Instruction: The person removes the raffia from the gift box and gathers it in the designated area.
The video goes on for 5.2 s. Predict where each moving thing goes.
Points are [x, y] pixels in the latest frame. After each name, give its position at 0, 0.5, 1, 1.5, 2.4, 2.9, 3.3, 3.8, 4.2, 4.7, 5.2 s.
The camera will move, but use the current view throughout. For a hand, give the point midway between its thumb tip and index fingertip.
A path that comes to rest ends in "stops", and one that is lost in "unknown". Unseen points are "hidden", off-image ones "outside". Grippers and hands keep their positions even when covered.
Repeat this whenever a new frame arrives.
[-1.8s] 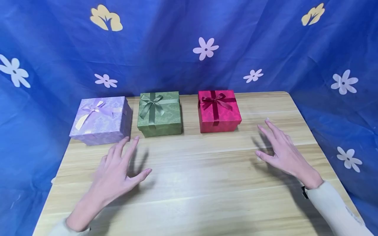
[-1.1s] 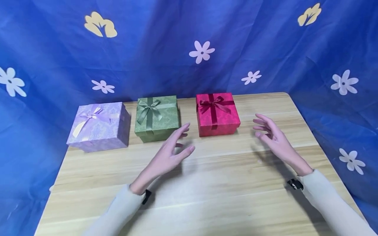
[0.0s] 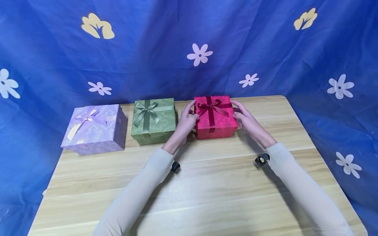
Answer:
red gift box lid with bow: [216, 113] [215, 110] [219, 105] [221, 110] [221, 116] [224, 116] [226, 120] [228, 127] [228, 140] [225, 149] [222, 152]
left hand: [187, 108] [186, 105] [188, 97] [187, 104] [189, 118] [189, 119] [188, 124] [186, 129] [188, 130] [191, 146] [193, 155]
right hand: [223, 107] [224, 105] [229, 100] [234, 106] [234, 119] [235, 121] [236, 127] [237, 134] [243, 135] [239, 144] [233, 152]

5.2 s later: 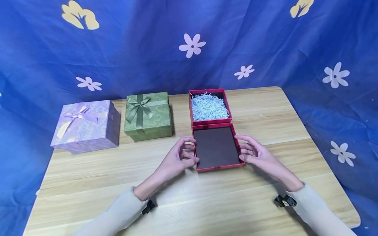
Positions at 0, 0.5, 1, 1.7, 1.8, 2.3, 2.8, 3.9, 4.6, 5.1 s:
clump of light blue raffia: [209, 108] [209, 108] [209, 108] [209, 108] [209, 108] [209, 108] [209, 108] [199, 106] [200, 107] [202, 104]
left hand: [187, 151] [187, 153] [188, 153] [183, 141] [182, 139] [184, 120] [187, 113] [188, 108] [185, 110] [185, 111]
right hand: [228, 146] [225, 149] [224, 149] [232, 132] [233, 126] [221, 104] [198, 101] [188, 108] [189, 106] [195, 99]

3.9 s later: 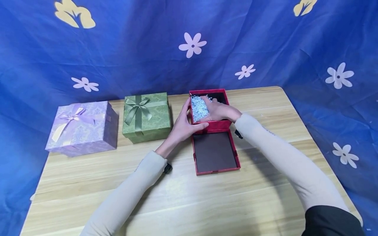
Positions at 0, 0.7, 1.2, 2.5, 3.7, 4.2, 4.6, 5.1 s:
clump of light blue raffia: [200, 108] [200, 109] [203, 105] [255, 85] [259, 93] stops
right hand: [188, 109] [189, 107] [195, 100] [250, 76] [263, 86] [259, 88] [258, 91] [258, 94]

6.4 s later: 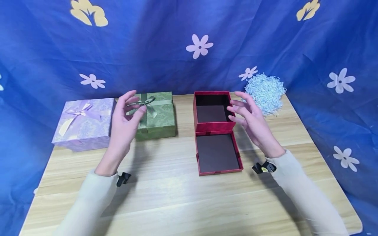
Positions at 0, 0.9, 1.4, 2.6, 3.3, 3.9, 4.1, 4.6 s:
green gift box lid with bow: [152, 110] [152, 112] [152, 111] [150, 108] [149, 106] [146, 115] [144, 116] [142, 124]
left hand: [130, 98] [119, 103] [120, 102] [117, 98] [115, 111] [111, 119] [108, 120] [102, 130]
right hand: [226, 99] [176, 103] [161, 105] [160, 100] [162, 107] [163, 112] [164, 114] [164, 124]

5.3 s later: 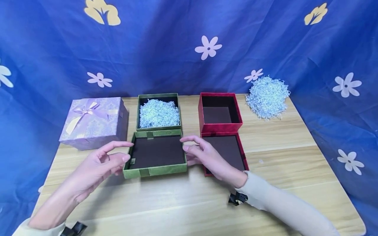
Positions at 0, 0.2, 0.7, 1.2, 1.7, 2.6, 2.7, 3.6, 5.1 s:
green gift box lid with bow: [157, 153] [158, 156] [159, 158] stops
clump of light blue raffia: [159, 114] [159, 114] [159, 114] [159, 114] [159, 114] [159, 114] [159, 114] [145, 113] [145, 108]
left hand: [119, 151] [123, 159] [126, 164] [127, 163] [126, 147] [130, 119] [130, 118] [134, 117] [135, 116]
right hand: [172, 145] [170, 152] [169, 160] [167, 161] [169, 144] [146, 104] [143, 105] [137, 114] [140, 102]

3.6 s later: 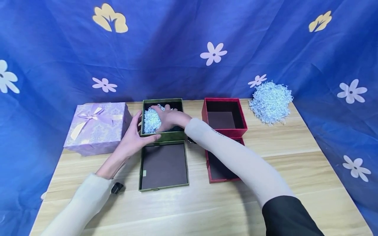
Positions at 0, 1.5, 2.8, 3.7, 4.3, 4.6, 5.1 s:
clump of light blue raffia: [153, 119] [155, 115] [197, 102] [250, 105] [281, 117] [286, 125] [284, 127]
right hand: [141, 119] [144, 106] [187, 87] [245, 88] [275, 103] [284, 111] [284, 115]

